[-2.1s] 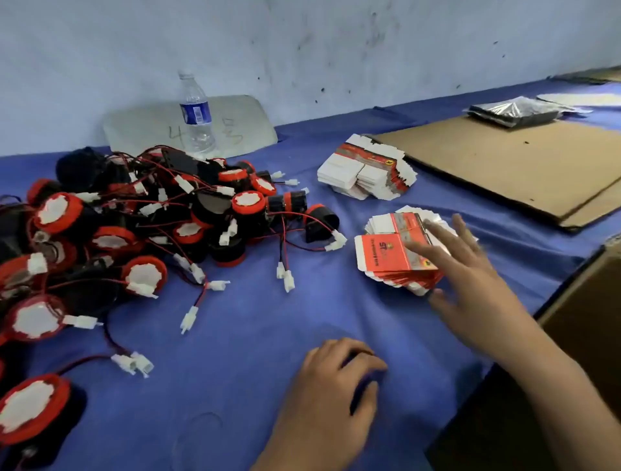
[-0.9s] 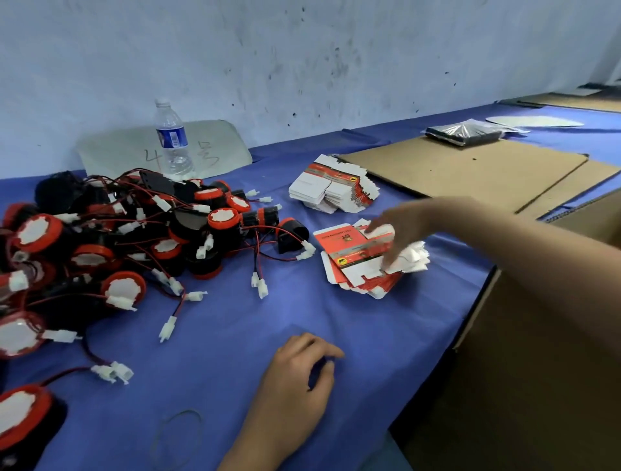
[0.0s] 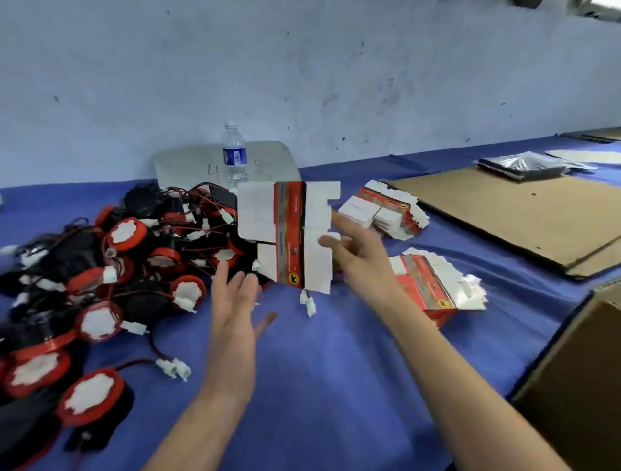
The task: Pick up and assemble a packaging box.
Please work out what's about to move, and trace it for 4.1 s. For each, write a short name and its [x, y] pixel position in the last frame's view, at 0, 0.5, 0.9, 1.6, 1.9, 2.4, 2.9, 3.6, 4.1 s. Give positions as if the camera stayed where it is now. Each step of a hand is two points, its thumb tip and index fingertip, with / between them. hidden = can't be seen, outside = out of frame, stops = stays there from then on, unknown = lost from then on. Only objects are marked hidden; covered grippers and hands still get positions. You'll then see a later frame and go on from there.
red and white packaging box: [288, 234] [231, 296] [214, 297] [222, 293] [211, 279] [219, 295] [208, 308] [243, 309] [241, 317]
left hand: [254, 281]/[228, 252] [219, 292]/[214, 269] [201, 282]/[243, 285] [212, 300]/[201, 287] [203, 291]/[184, 272] [224, 306]/[187, 261] [168, 279]/[226, 297] [220, 298]/[224, 270] [223, 305]/[219, 271]
right hand: [322, 239]/[306, 222] [243, 306]/[221, 295] [229, 320]/[213, 276] [245, 316]/[244, 255] [242, 305]/[258, 255] [233, 312]/[236, 268] [218, 336]/[220, 270] [267, 278]/[260, 248] [261, 290]/[269, 266]

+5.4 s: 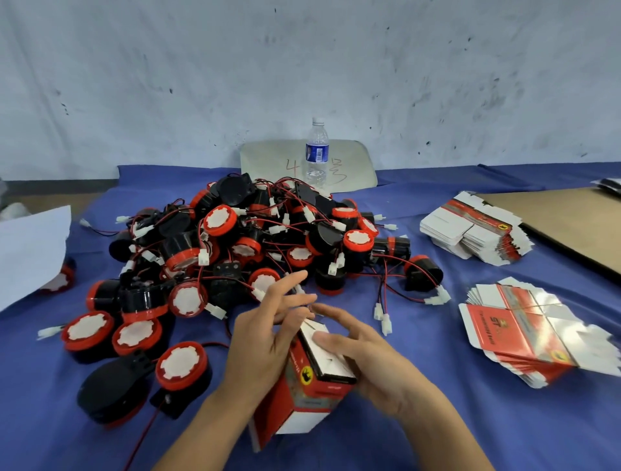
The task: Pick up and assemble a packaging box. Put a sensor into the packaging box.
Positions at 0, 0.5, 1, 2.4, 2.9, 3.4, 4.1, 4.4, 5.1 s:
red and white packaging box: [309, 374] [334, 332] [328, 323] [331, 320] [331, 320] [331, 320] [327, 318] [334, 330] [331, 320]
black and red wired sensor: [145, 301] [145, 301] [145, 301] [157, 296] [294, 285] [347, 315] [373, 330] [376, 321] [338, 329]
left hand: [304, 303]/[306, 269] [369, 379]/[333, 272] [359, 364]/[317, 261] [233, 275]/[237, 265] [436, 427]/[419, 396] [327, 325]/[319, 282] [310, 329]/[293, 261] [334, 335]/[314, 268] [366, 354]/[343, 297]
right hand: [310, 344]/[303, 305] [327, 323]/[336, 274] [338, 317]/[336, 271] [339, 324]/[324, 284] unknown

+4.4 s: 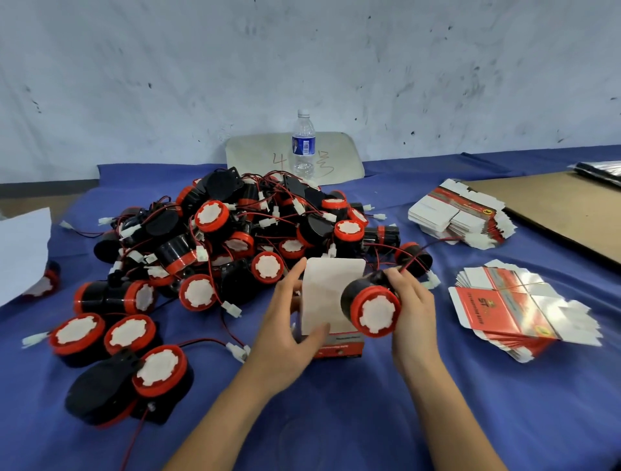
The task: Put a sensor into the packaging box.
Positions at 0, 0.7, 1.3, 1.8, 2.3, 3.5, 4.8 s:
red and white packaging box: [330, 319] [326, 309] [310, 304] [322, 310] [317, 299] [327, 307] [337, 305]
black and red wired sensor: [371, 306] [334, 315] [316, 310] [334, 295] [318, 322] [330, 318] [337, 317]
left hand: [330, 323]/[307, 258] [362, 340]/[337, 285] [321, 325]/[305, 290] [357, 332]/[329, 270] [335, 332]/[328, 303] [357, 334]/[330, 275] [350, 337]/[327, 269]
right hand: [385, 269]/[380, 289] [362, 282]/[360, 286] [314, 330]/[306, 288] [332, 293]/[343, 283] [325, 319]/[320, 317] [352, 291]/[357, 284] [351, 303]/[364, 259]

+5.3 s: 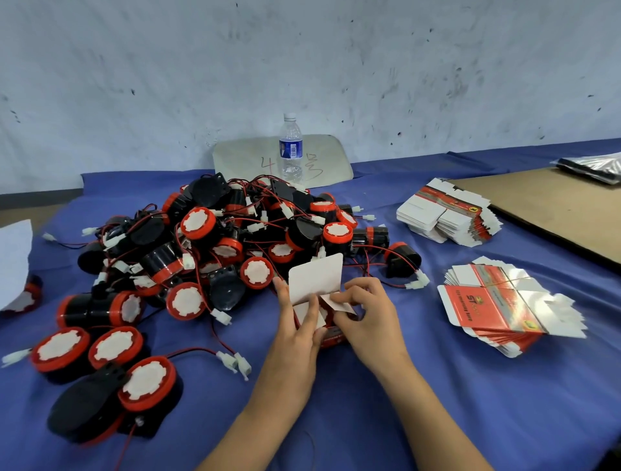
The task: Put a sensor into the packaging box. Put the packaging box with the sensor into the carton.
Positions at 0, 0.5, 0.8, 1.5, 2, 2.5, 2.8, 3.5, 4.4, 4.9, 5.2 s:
red and white packaging box: [320, 309] [318, 309] [337, 320] [342, 324] [325, 319] [324, 321] [323, 319] [323, 318] [343, 338] outside outside
left hand: [324, 325]/[318, 284] [314, 332]/[318, 306] [344, 338]/[348, 324] [350, 341]/[352, 327] [329, 330]/[327, 309] [310, 316]/[308, 299] [298, 309]/[306, 302] [291, 322]/[301, 316] [359, 365]/[333, 321] [318, 320]/[293, 275] [315, 319]/[297, 291]
right hand: [334, 309]/[330, 302] [331, 301]/[320, 306] [360, 281]/[360, 271] [344, 282]/[334, 277] [328, 300]/[318, 289] [326, 314]/[317, 303] [326, 314]/[315, 302] [334, 336]/[310, 310] [343, 335]/[360, 331] [619, 260]/outside outside

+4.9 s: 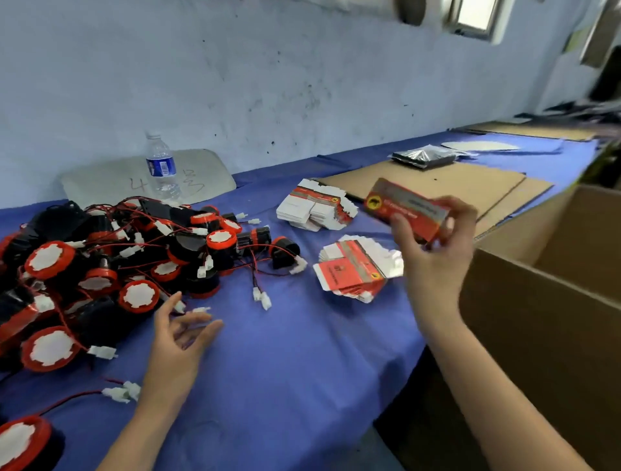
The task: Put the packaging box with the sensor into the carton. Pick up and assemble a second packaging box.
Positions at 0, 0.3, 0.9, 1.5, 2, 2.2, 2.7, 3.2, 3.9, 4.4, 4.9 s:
red and white packaging box: [408, 211] [578, 213] hidden hidden hidden hidden hidden hidden hidden hidden hidden
red and white packaging box: [354, 266] [354, 266] [357, 268] [360, 265] [329, 220] [244, 306] [189, 329] [232, 344] [214, 322] [225, 312] [222, 331]
left hand: [218, 322]/[185, 288] [216, 322]/[190, 300] [219, 317]/[195, 291] [222, 324]/[203, 296] [230, 320]/[219, 295] [251, 338]/[238, 306] [201, 315]/[139, 289] [195, 311]/[180, 275] [193, 321]/[226, 318] [193, 306]/[214, 326] [196, 312]/[199, 297]
right hand: [391, 216]/[432, 199] [552, 209]/[587, 202] [392, 272]/[379, 268] [372, 250]/[373, 251] [354, 181]/[345, 187] [277, 263]/[264, 268] [216, 292]/[208, 342] [250, 287]/[247, 285] [255, 304]/[246, 262] [248, 303]/[268, 263] [238, 306]/[244, 271]

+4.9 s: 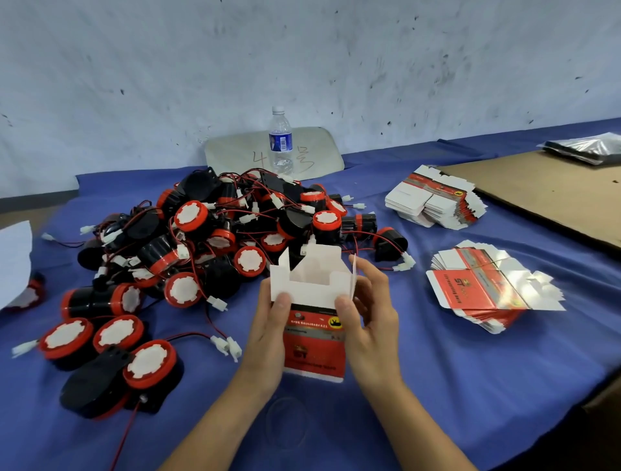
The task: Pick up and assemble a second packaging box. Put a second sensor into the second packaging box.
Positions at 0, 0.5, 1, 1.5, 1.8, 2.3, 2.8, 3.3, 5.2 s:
red and white packaging box: [314, 316] [312, 317] [302, 318] [319, 324] [313, 320] [307, 335] [325, 307] [321, 302] [324, 299]
black and red wired sensor: [152, 367] [152, 367] [152, 367] [152, 367] [152, 367] [152, 367] [152, 367] [152, 367] [173, 319]
left hand: [292, 290]/[296, 275] [290, 308]/[286, 273] [279, 303]/[284, 269] [287, 288]/[304, 281] [281, 288]/[304, 277] [279, 287]/[297, 281] [353, 349]/[301, 254] [347, 343]/[294, 248] [322, 321]/[288, 261]
right hand: [336, 295]/[346, 258] [346, 294]/[344, 257] [325, 303]/[320, 288] [342, 285]/[332, 298] [332, 293]/[344, 248] [318, 303]/[314, 296] [328, 300]/[336, 258] [334, 299]/[329, 266] [152, 336]/[176, 289]

